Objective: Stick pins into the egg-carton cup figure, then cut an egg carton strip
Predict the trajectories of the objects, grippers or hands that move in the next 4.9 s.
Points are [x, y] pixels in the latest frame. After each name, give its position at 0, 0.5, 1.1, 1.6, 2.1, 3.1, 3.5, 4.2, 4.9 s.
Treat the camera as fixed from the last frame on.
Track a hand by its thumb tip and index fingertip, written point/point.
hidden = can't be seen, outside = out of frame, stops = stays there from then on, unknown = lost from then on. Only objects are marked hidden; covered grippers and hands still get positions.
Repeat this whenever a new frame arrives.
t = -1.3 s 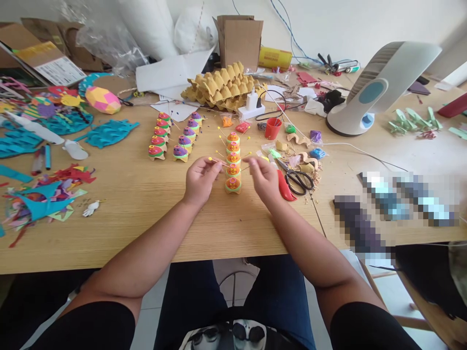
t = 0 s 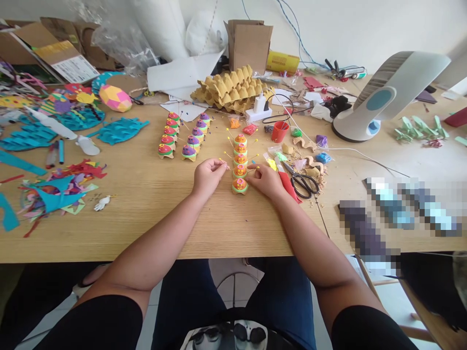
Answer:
left hand: [227, 164]/[225, 166] [228, 166]/[227, 167] [229, 168]/[226, 168] [230, 168]/[227, 170] [230, 168]/[227, 170] [230, 169]/[228, 171] [231, 170]/[229, 172] [226, 172]/[224, 164] [196, 154]/[195, 154]

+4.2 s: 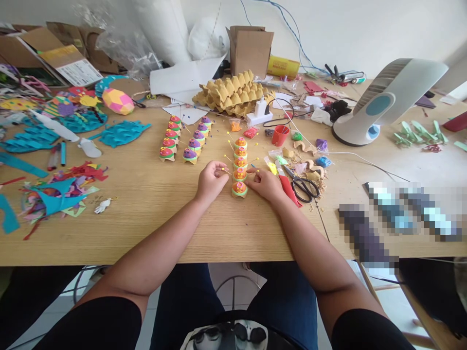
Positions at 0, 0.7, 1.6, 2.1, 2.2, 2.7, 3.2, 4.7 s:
yellow-tipped toothpick pin: hidden [210, 182] [213, 178] [214, 175] [217, 176] [241, 181] [242, 184] [237, 187]
left hand: [226, 175]/[224, 168] [197, 158]/[196, 158] [210, 181]/[209, 184] [208, 177]/[208, 178] [214, 176]/[216, 176] [230, 187]/[237, 181] [236, 189]/[239, 185] [235, 192]/[236, 193]

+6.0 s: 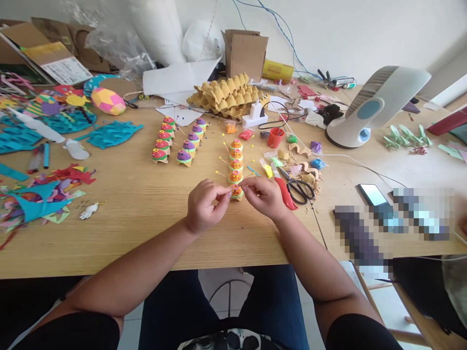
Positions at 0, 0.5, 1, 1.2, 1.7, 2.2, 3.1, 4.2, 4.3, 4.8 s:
yellow-tipped toothpick pin: [234, 189] [235, 189] [235, 189] [236, 189] [234, 192] [243, 214] [236, 188] [235, 193] [235, 193] [228, 189]
left hand: [229, 194]/[231, 193] [230, 195]/[231, 194] [229, 194]/[230, 194] [230, 195]/[231, 195] [230, 195]/[231, 196] [239, 213]/[234, 216] [234, 195]/[236, 186] [233, 196]/[234, 195] [233, 196]/[235, 195] [223, 191]/[225, 190]
right hand: [241, 187]/[238, 189] [243, 189]/[241, 190] [247, 184]/[246, 189] [242, 189]/[241, 191] [252, 180]/[251, 185] [269, 162]/[272, 160] [235, 189]/[238, 190] [235, 194]/[237, 197] [235, 194]/[237, 198] [248, 177]/[249, 180]

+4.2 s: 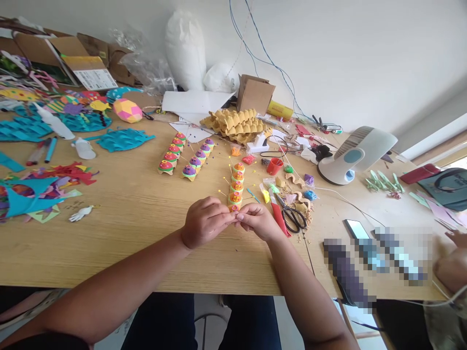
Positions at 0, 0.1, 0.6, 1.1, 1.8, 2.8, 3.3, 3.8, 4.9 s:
yellow-tipped toothpick pin: [236, 214] [236, 214] [231, 210] [232, 203] [232, 208] stops
left hand: [233, 217]/[235, 217] [233, 217]/[236, 216] [226, 212]/[228, 211] [222, 206]/[230, 204] [229, 208]/[228, 205] [233, 209]/[231, 207] [233, 212]/[230, 206] [230, 208]/[234, 204] [231, 209]/[233, 206]
right hand: [236, 216]/[237, 219] [236, 215]/[237, 219] [250, 201]/[250, 204] [230, 231]/[232, 230] [236, 239]/[234, 240] [242, 206]/[247, 209] [238, 208]/[239, 211] stops

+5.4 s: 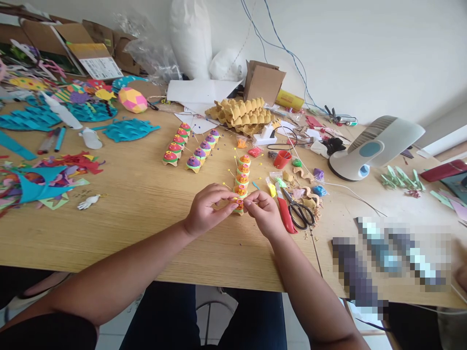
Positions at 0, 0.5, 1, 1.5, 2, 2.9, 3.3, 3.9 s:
yellow-tipped toothpick pin: [239, 199] [239, 199] [237, 200] [237, 199] [238, 198] [239, 199] [222, 185] [228, 189]
left hand: [237, 203]/[239, 198] [238, 204]/[239, 192] [233, 200]/[236, 197] [234, 198]/[236, 197] [233, 196]/[238, 200] [238, 202]/[240, 195] [225, 186]/[221, 189] [231, 192]/[228, 193]
right hand: [244, 200]/[246, 204] [241, 203]/[243, 207] [238, 204]/[241, 209] [235, 205]/[239, 210] [239, 202]/[243, 208] [239, 201]/[240, 207] [256, 192]/[255, 202] [236, 215]/[241, 199]

